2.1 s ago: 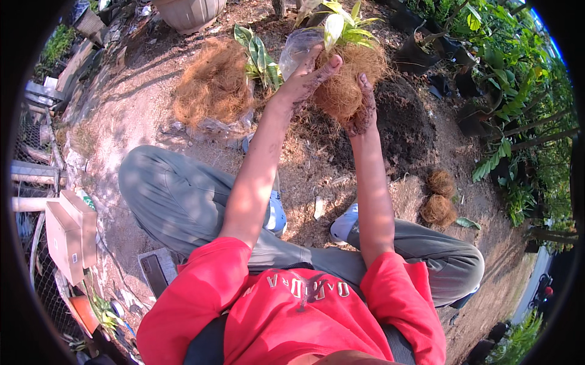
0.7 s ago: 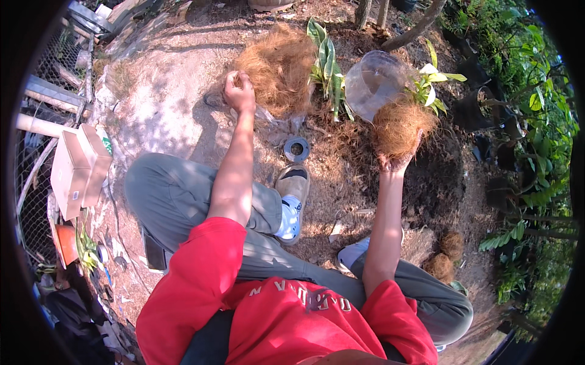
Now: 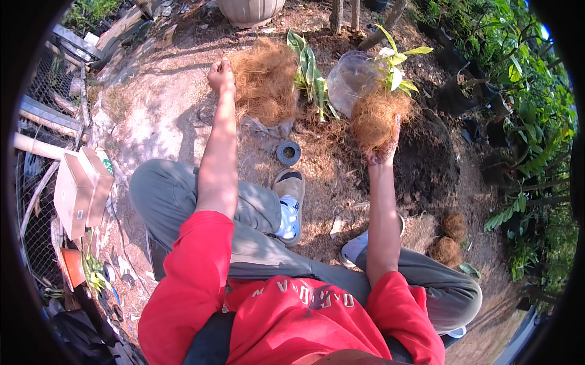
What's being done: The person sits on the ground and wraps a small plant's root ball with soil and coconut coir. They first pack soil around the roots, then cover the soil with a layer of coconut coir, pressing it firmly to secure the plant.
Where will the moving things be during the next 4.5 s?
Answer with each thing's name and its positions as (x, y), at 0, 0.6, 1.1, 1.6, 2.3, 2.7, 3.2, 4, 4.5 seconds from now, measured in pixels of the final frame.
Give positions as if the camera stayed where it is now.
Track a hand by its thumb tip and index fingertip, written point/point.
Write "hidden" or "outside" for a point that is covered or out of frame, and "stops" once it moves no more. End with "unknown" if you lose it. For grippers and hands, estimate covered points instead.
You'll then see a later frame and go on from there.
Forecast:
small plant with coir-wrapped root ball: (377, 117) (371, 117) (376, 119) (368, 117) (368, 117) (357, 118) (355, 118) (337, 119) (395, 128)
tuft of brown coconut coir: (245, 66) (228, 46) (253, 34) (251, 30) (255, 74) (246, 36) (248, 45) (255, 58) (269, 68)
left hand: (226, 59)/(225, 62) (204, 37)/(205, 37) (239, 35)/(239, 36) (239, 17)/(239, 15) (259, 59)/(249, 50) (237, 29)/(237, 21) (238, 40)/(236, 35) (249, 46)/(251, 44) (250, 58)/(259, 57)
right hand: (400, 116)/(379, 101) (393, 115)/(374, 102) (395, 118)/(375, 106) (389, 115)/(371, 103) (385, 115)/(367, 104) (376, 113)/(358, 104) (374, 114)/(354, 106) (362, 113)/(344, 107) (413, 127)/(395, 111)

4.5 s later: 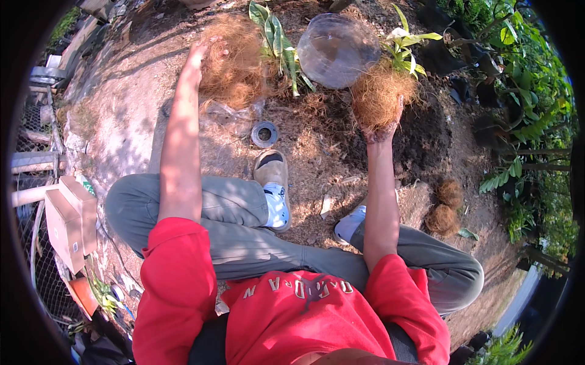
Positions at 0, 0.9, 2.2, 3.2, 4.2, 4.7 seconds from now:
small plant with coir-wrapped root ball: (379, 96) (262, 76) (213, 64) (215, 60) (180, 67) (174, 72)
tuft of brown coconut coir: (229, 47) (206, 47) (109, 22) (252, 44) (195, 49) (218, 55)
left hand: (205, 41)/(216, 37) (179, 43)/(191, 36) unknown
right hand: (400, 94)/(377, 77) (283, 59)/(258, 54) (234, 43)/(234, 50) (222, 59)/(249, 41) (247, 23)/(244, 14) (261, 90)/(264, 67)

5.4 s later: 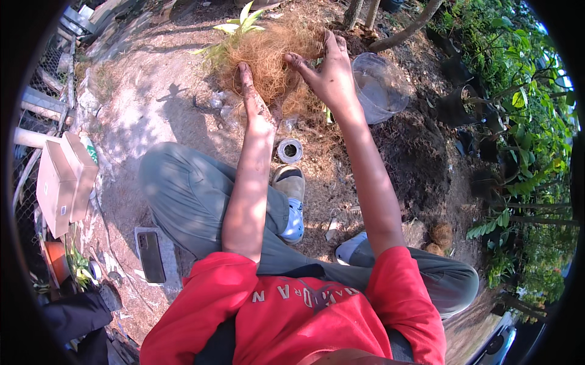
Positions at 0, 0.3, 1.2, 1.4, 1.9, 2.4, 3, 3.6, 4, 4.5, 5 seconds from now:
small plant with coir-wrapped root ball: (261, 64) (304, 69) (390, 99) (395, 110) (384, 123) (384, 128) (385, 131) (387, 132) (384, 121) (389, 124) (384, 127)
tuft of brown coconut coir: (292, 46) (343, 55) hidden hidden hidden hidden hidden hidden hidden hidden hidden
left hand: (241, 66)/(267, 54) (278, 67)/(302, 61) (366, 104)/(369, 97) (378, 111)/(372, 95) (384, 110)/(371, 98) (382, 111)/(381, 108) (385, 114)/(379, 111) (381, 114)/(378, 111) (364, 95)/(381, 100) (359, 96)/(383, 100) (365, 108)/(375, 112)
right hand: (288, 60)/(325, 35) (337, 79)/(382, 74) (391, 114)/(422, 97) (408, 116)/(413, 103) (411, 117)/(402, 108) (419, 123)/(404, 112) (404, 123)/(407, 114) (413, 157)/(400, 122) (416, 161)/(429, 125) (389, 162)/(415, 130) (422, 128)/(416, 118)

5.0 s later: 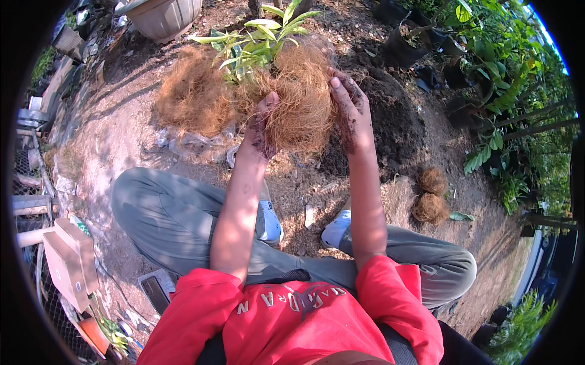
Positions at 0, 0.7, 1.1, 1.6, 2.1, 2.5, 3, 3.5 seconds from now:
small plant with coir-wrapped root ball: (297, 99) (292, 101) (294, 104) (297, 105) (301, 113) (301, 110) (303, 104) (309, 104)
left hand: (266, 90)/(289, 86) (282, 97)/(292, 89) (287, 93)/(294, 87) (302, 103)/(299, 88) (301, 114)/(303, 95) (296, 99)/(304, 94) (286, 85)/(283, 85) (295, 90)/(298, 83)
right hand: (334, 80)/(328, 72) (308, 110)/(311, 90) (317, 105)/(316, 89) (329, 85)/(334, 91) (328, 82)/(329, 80) (319, 94)/(315, 79) (311, 105)/(313, 86) (318, 96)/(314, 82)

